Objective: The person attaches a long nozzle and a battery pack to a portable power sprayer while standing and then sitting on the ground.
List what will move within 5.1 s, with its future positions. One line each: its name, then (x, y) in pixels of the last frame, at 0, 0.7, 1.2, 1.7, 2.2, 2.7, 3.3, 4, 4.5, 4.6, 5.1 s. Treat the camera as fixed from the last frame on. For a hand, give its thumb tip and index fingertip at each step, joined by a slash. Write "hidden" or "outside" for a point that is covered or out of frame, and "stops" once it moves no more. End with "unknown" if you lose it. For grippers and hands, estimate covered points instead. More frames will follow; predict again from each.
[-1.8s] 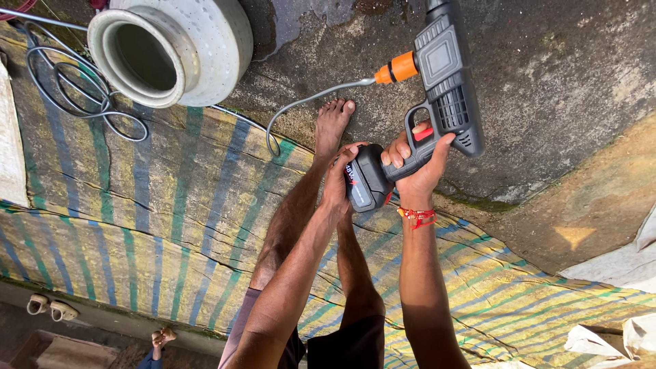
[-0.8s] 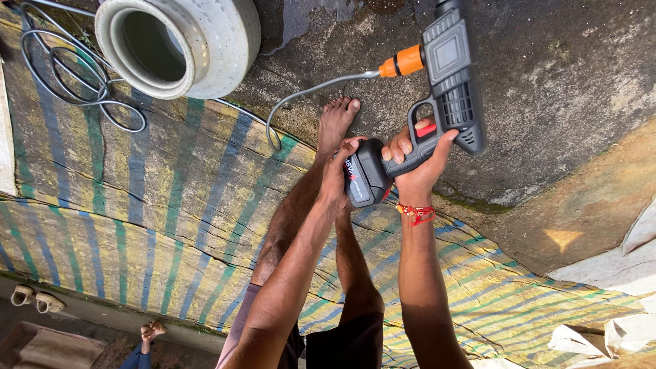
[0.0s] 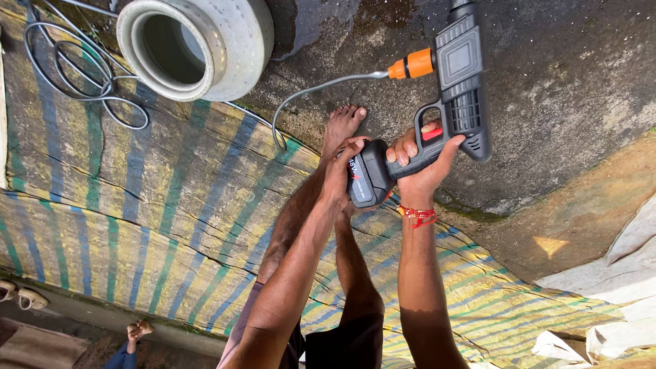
grey cordless power sprayer with battery: (456, 111) (462, 116) (464, 114) (461, 108) (462, 100) (453, 97) (453, 90) (455, 79) (449, 77) (451, 76) (440, 67)
left hand: (359, 144)/(367, 142) (363, 145)/(370, 142) (367, 145)/(374, 142) (364, 143)/(372, 140) (362, 139)/(370, 137) (356, 137)/(366, 133) (356, 135)/(366, 130) (356, 128)/(364, 121) (353, 125)/(364, 118) (353, 125)/(362, 114) (347, 119)/(355, 107)
right hand: (466, 140)/(426, 131) (472, 147)/(431, 136) (476, 147)/(434, 135) (474, 139)/(432, 129) (474, 130)/(431, 122) (467, 124)/(425, 118) (467, 118)/(425, 113) (466, 110)/(424, 106) (463, 105)/(421, 102) (464, 105)/(421, 101) (456, 98)/(414, 95)

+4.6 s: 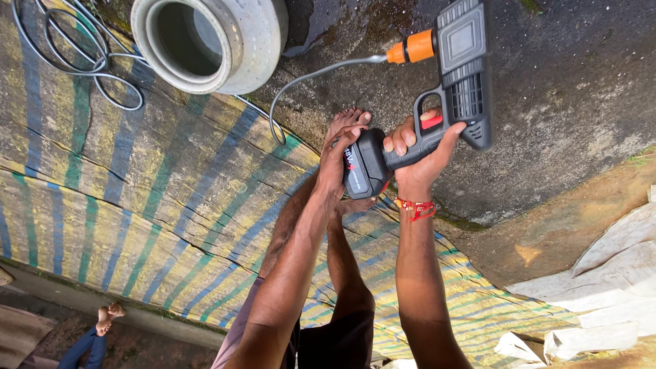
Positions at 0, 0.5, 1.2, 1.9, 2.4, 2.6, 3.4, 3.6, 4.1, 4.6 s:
grey cordless power sprayer with battery: (457, 97) (448, 87) (451, 92) (440, 84) (449, 96) (439, 83) (444, 78) (448, 75) (447, 57) (448, 52)
left hand: (355, 132)/(364, 122) (350, 126)/(357, 113) (349, 127)/(359, 115) (340, 124)/(355, 116) (346, 129)/(360, 121) (341, 126)/(358, 119) (338, 119)/(355, 115) (341, 115)/(355, 108) (337, 103)/(356, 105) (337, 99)/(355, 102)
right hand: (467, 127)/(425, 118) (460, 120)/(420, 111) (461, 123)/(418, 114) (449, 116)/(410, 107) (456, 129)/(416, 118) (449, 119)/(411, 111) (453, 114)/(414, 105) (457, 110)/(417, 101) (458, 93)/(416, 86) (458, 87)/(417, 80)

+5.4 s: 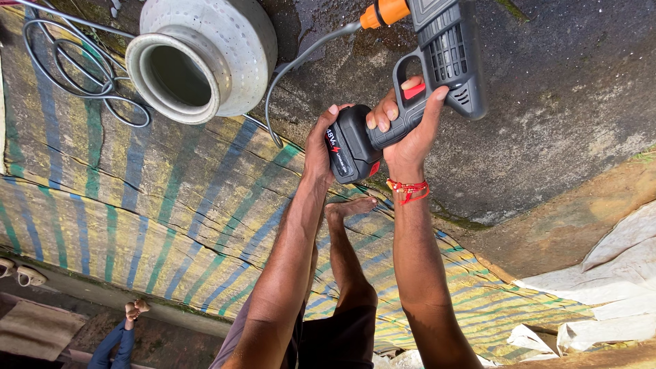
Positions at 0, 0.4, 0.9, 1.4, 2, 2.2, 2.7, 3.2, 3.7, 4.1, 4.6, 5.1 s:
grey cordless power sprayer with battery: (439, 58) (442, 59) (446, 62) (447, 71) (460, 83) (462, 88) (465, 89) (476, 101) (477, 97) (482, 102) (482, 112) (472, 102)
left hand: (331, 109)/(350, 108) (332, 108)/(352, 107) (336, 109)/(354, 110) (339, 116)/(356, 117) (350, 125)/(361, 120) (352, 128)/(362, 122) (356, 130)/(367, 126) (361, 131)/(371, 126) (363, 130)/(375, 125) (365, 132)/(375, 126) (365, 134)/(373, 128) (356, 128)/(372, 123)
right hand: (449, 95)/(407, 89) (451, 96)/(409, 89) (454, 98)/(413, 91) (457, 106)/(417, 98) (469, 119)/(428, 109) (472, 125)/(431, 114) (476, 127)/(433, 118) (483, 141)/(440, 127) (486, 138)/(440, 124) (489, 143)/(444, 128) (488, 150)/(443, 135) (480, 142)/(436, 128)

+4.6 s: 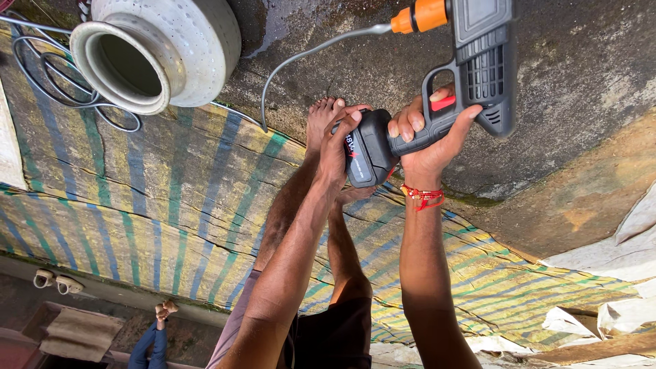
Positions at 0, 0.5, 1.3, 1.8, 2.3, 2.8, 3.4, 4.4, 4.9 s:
grey cordless power sprayer with battery: (474, 74) (459, 63) (478, 82) (466, 72) (482, 92) (482, 92) (491, 96) (486, 130) (499, 129)
left hand: (356, 116)/(366, 110) (344, 110)/(362, 104) (354, 114)/(367, 109) (348, 115)/(365, 108) (358, 118)/(370, 113) (359, 118)/(370, 114) (366, 121)/(380, 119) (364, 143)/(377, 130) (371, 144)/(384, 131)
right hand: (483, 112)/(434, 104) (471, 103)/(423, 96) (483, 121)/(435, 106) (477, 115)/(429, 105) (485, 134)/(438, 118) (486, 133)/(441, 115) (493, 139)/(447, 123) (489, 173)/(444, 148) (500, 174)/(454, 148)

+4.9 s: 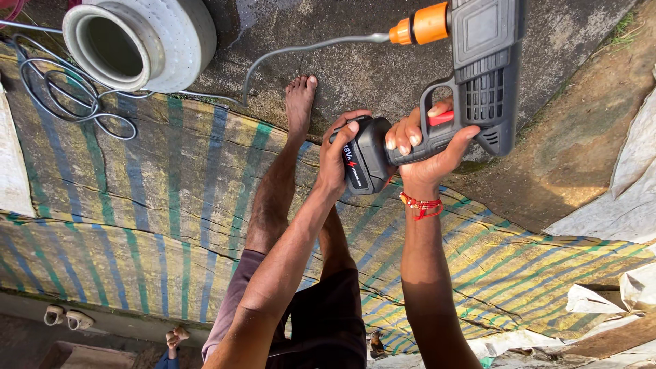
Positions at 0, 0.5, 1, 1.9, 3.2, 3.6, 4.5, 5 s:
grey cordless power sprayer with battery: (474, 91) (471, 87) (462, 76) (465, 56) (475, 50) (475, 48) (474, 35) (469, 25)
left hand: (355, 126)/(367, 115) (350, 123)/(363, 112) (346, 119)/(359, 109) (343, 109)/(355, 100) (346, 105)/(356, 89) (346, 104)/(354, 87) (344, 98)/(353, 79) (340, 95)/(351, 77)
right hand: (481, 133)/(433, 116) (479, 127)/(428, 112) (475, 117)/(426, 101) (476, 98)/(424, 89) (489, 96)/(432, 81) (487, 94)/(430, 78) (488, 82)/(428, 72) (484, 73)/(424, 66)

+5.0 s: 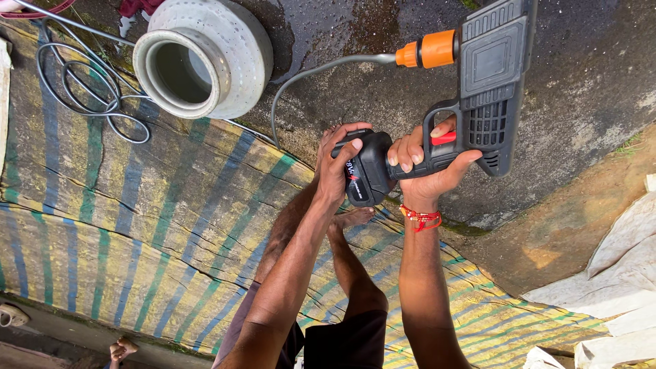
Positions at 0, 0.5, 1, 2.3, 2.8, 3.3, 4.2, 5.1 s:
grey cordless power sprayer with battery: (477, 116) (471, 109) (464, 99) (501, 148) (496, 161) (494, 153) (498, 148) (499, 148)
left hand: (358, 145)/(368, 128) (354, 143)/(364, 124) (348, 137)/(358, 119) (379, 161)/(387, 145) (381, 171)/(389, 153) (378, 166)/(387, 148) (378, 161)/(388, 144) (380, 159)/(389, 143)
right hand: (484, 158)/(435, 138) (479, 150)/(431, 132) (473, 141)/(424, 124) (504, 191)/(457, 164) (497, 201)/(455, 174) (499, 195)/(453, 167) (502, 189)/(456, 163) (502, 188)/(457, 162)

